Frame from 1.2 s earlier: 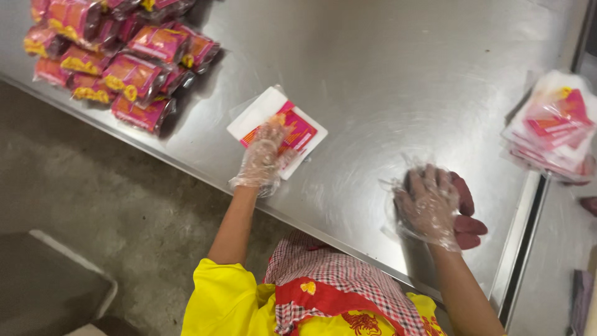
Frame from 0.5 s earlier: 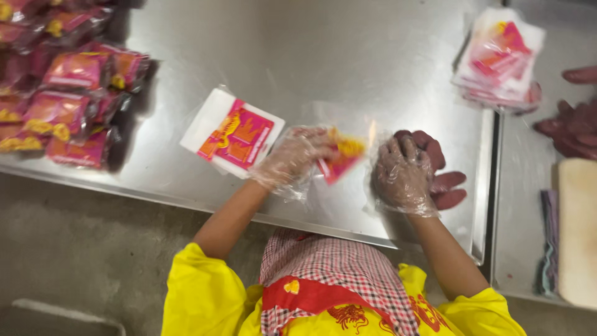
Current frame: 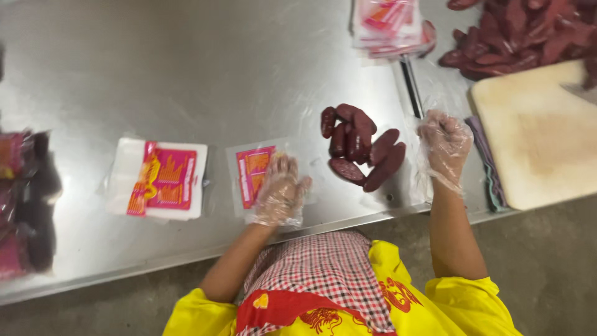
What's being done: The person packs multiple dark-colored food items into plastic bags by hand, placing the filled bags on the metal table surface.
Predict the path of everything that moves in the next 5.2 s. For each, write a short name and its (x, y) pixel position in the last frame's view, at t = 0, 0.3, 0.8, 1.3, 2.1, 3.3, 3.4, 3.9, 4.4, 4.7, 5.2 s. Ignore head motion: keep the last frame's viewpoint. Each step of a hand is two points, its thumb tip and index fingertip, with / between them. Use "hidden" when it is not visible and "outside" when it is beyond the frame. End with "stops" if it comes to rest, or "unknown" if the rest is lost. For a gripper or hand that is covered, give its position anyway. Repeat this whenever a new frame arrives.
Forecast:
pink printed plastic bag: (262, 175) (263, 175) (284, 158) (284, 156) (287, 155) (287, 163) stops
dark red sausage slice: (385, 167) (390, 163) (390, 163) (396, 159) (408, 170) (408, 170) (401, 172) (373, 179) hidden hidden hidden
dark red sausage slice: (383, 147) (383, 147) (383, 147) (383, 147) (383, 147) (383, 147) (383, 147) (383, 147) (383, 147) (383, 147) (371, 173)
left hand: (307, 179)/(292, 151) (295, 174)/(293, 153) (324, 191)/(317, 161) (329, 192)/(324, 159) (317, 178)/(322, 159) (303, 176)/(313, 157) (311, 184)/(317, 162) (318, 179)/(316, 155) (317, 181)/(323, 160) (313, 181)/(320, 158) (320, 174)/(321, 152)
right hand: (426, 127)/(425, 123) (381, 161)/(387, 172) (393, 160)/(391, 154) (386, 164)/(391, 160) (376, 171)/(379, 163) (323, 195)/(311, 183) (361, 181)/(355, 173) (368, 189)/(370, 177) (308, 189)/(300, 170) (305, 184)/(295, 176) (380, 180)/(379, 158)

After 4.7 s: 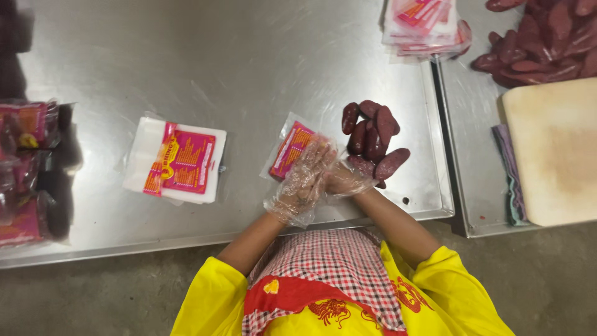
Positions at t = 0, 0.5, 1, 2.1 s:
left hand: (324, 172)/(333, 149) (330, 166)/(333, 144) (331, 163)/(328, 142) (311, 156)/(318, 137)
right hand: (315, 176)/(305, 167) (391, 176)/(392, 153) (382, 181)/(392, 170) (357, 166)/(349, 164)

